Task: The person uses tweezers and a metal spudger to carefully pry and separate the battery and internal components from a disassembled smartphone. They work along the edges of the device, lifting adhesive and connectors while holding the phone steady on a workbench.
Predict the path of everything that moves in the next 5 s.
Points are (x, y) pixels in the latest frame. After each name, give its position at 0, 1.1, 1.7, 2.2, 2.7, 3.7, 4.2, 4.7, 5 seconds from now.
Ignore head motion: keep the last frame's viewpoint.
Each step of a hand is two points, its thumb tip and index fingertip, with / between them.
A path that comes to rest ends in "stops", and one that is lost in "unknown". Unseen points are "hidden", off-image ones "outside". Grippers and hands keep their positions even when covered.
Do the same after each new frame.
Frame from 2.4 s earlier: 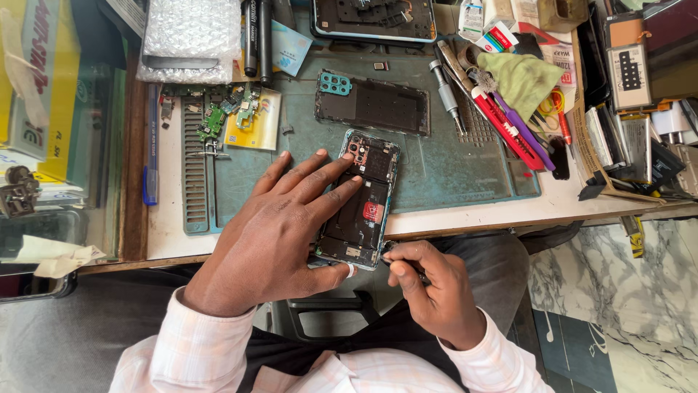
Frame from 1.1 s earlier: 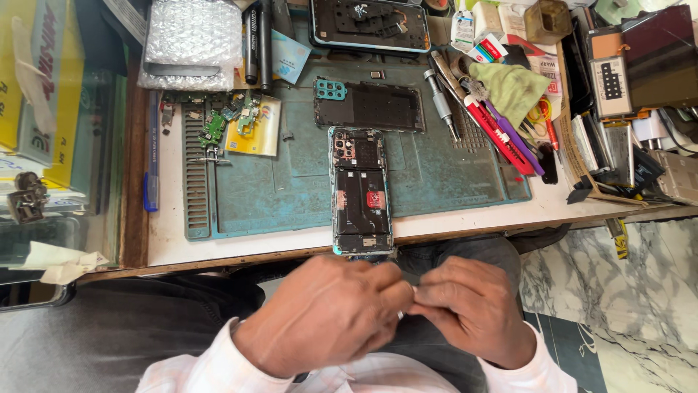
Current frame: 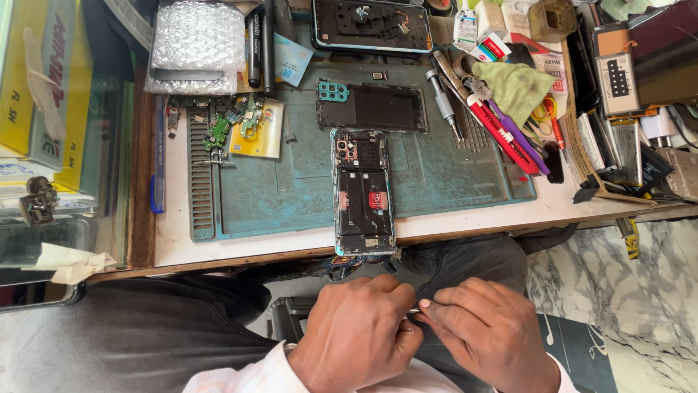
metal tweezers: (416, 311) (393, 328) (453, 261) (448, 246) (447, 248) (456, 249) (442, 243) (416, 245) (410, 231)
left hand: (410, 324)/(395, 317) (361, 324)/(356, 317) (332, 312)/(326, 308) (324, 314)/(327, 303) (320, 307)/(331, 297) (327, 274)/(325, 249) (332, 262)/(332, 241) (362, 263)/(359, 243) (368, 264)/(366, 243)
right hand: (424, 317)/(431, 305) (414, 338)/(413, 332) (445, 267)/(452, 249) (447, 244)/(449, 228) (453, 245)/(449, 228) (427, 239)/(427, 214) (412, 235)/(417, 210) (386, 235)/(386, 213) (384, 218)/(387, 201)

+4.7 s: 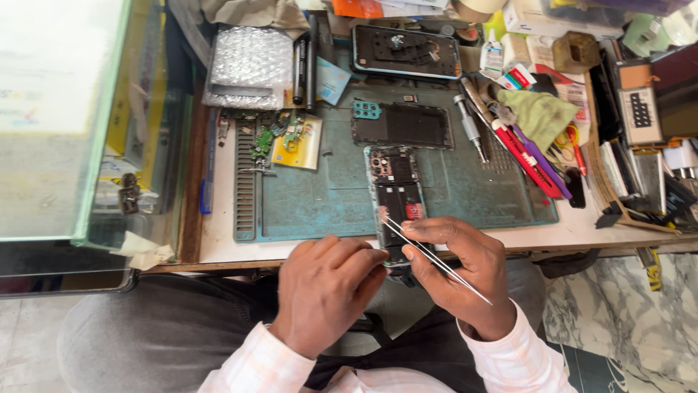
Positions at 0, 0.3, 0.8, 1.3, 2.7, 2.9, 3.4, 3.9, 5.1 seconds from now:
opened smartphone with exposed battery: (397, 205) (400, 204) (401, 204) (401, 205) (401, 205) (401, 205) (394, 209) (382, 215) (370, 219)
metal tweezers: (438, 261) (433, 247) (426, 245) (420, 250) (470, 286) (464, 257) (451, 262) (495, 246) (467, 293)
left hand: (383, 275)/(382, 256) (390, 277)/(389, 256) (391, 278)/(390, 256) (388, 278)/(388, 255) (386, 305)/(354, 301) (392, 309)/(375, 278) (380, 275)/(385, 247) (385, 288)/(380, 252) (399, 279)/(378, 207)
right hand: (408, 250)/(410, 228) (407, 233)/(412, 216) (401, 230)/(404, 216) (399, 232)/(398, 219) (440, 283)/(436, 263) (439, 249)/(439, 223) (413, 253)/(425, 220) (469, 235)/(467, 208) (433, 275)/(439, 265)

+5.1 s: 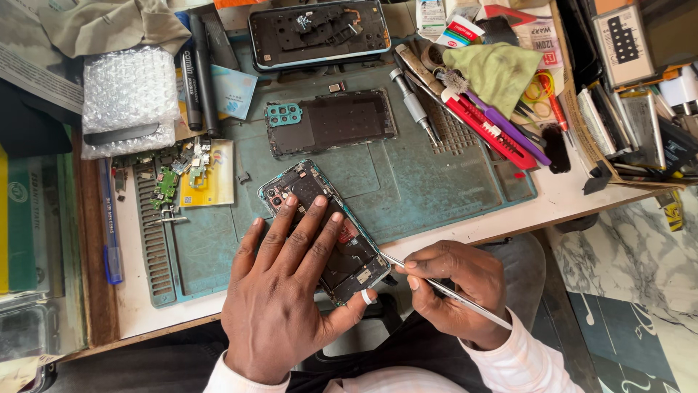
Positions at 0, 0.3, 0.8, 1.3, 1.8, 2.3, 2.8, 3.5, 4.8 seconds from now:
metal tweezers: (446, 290) (439, 304) (428, 299) (415, 285) (409, 272) (401, 256) (439, 282) (434, 280) (414, 282)
right hand: (408, 276)/(412, 264) (407, 286)/(407, 276) (398, 286)/(403, 276) (386, 272)/(385, 255) (376, 263)/(376, 246) (371, 252)/(374, 233) (404, 273)/(405, 258) (400, 270)/(402, 264) (378, 268)/(382, 260)

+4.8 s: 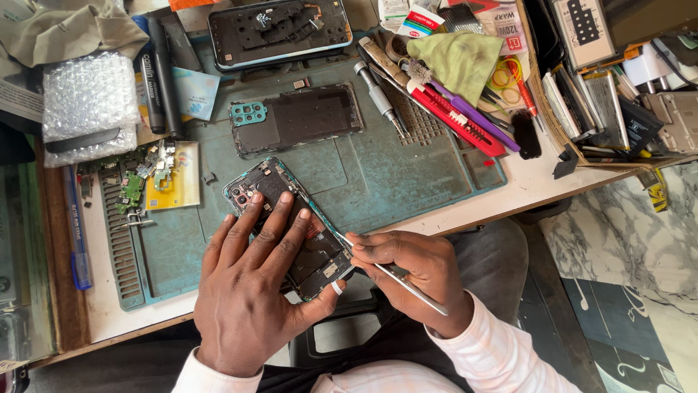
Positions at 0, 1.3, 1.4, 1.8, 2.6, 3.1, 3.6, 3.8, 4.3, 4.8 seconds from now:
metal tweezers: (393, 274) (413, 272) (414, 272) (407, 273) (407, 268) (403, 272) (407, 268) (405, 269) (397, 268) (405, 267)
right hand: (358, 262)/(361, 254) (379, 261)/(375, 251) (377, 263)/(373, 252) (373, 259)/(367, 248) (371, 256)/(367, 244) (366, 258)/(361, 244) (371, 253)/(367, 241) (370, 255)/(363, 242) (366, 256)/(357, 238) (366, 251)/(359, 236)

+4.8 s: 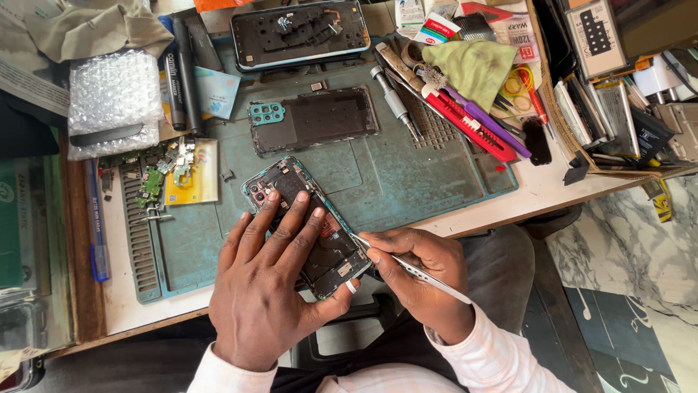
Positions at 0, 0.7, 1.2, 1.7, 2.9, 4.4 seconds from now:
metal tweezers: (413, 270) (408, 272) (403, 274) (397, 268) (441, 270) (412, 242)
left hand: (350, 278)/(319, 210) (351, 281)/(321, 214) (351, 281)/(321, 212) (348, 277)/(319, 208) (358, 290)/(327, 214) (356, 297)/(292, 174)
right hand: (375, 252)/(368, 238) (376, 257)/(367, 240) (369, 256)/(361, 236) (359, 252)/(360, 237) (398, 265)/(394, 251) (379, 238)/(380, 228)

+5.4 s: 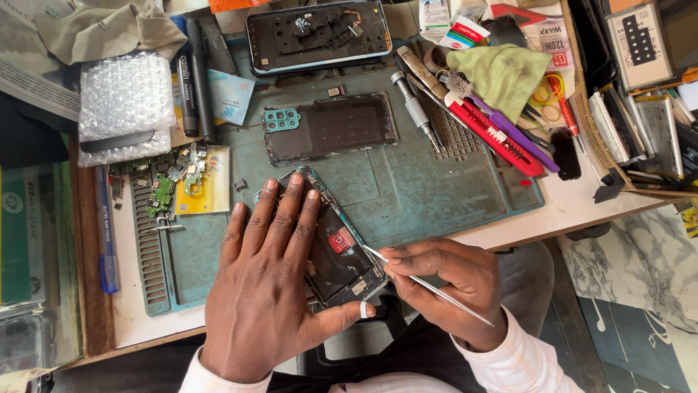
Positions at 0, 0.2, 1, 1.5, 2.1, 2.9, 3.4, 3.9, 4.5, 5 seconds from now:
metal tweezers: (429, 286) (427, 289) (425, 291) (416, 285) (428, 284) (411, 285) (429, 277) (420, 294) (427, 269) (431, 246)
left hand: (375, 313)/(306, 192) (372, 311)/(306, 192) (374, 314)/(308, 195) (372, 313)/(306, 194) (371, 308)/(306, 193) (372, 312)/(306, 193) (373, 306)/(306, 189) (374, 312)/(309, 192) (369, 301)/(307, 185) (372, 311)/(297, 179)
right hand: (394, 274)/(395, 264) (392, 277)/(394, 267) (390, 276)/(392, 269) (381, 268)/(389, 266) (384, 271)/(392, 262) (372, 263)/(386, 260) (386, 266)/(394, 257) (376, 268)/(388, 265) (381, 252)/(388, 240) (390, 245)/(386, 232)

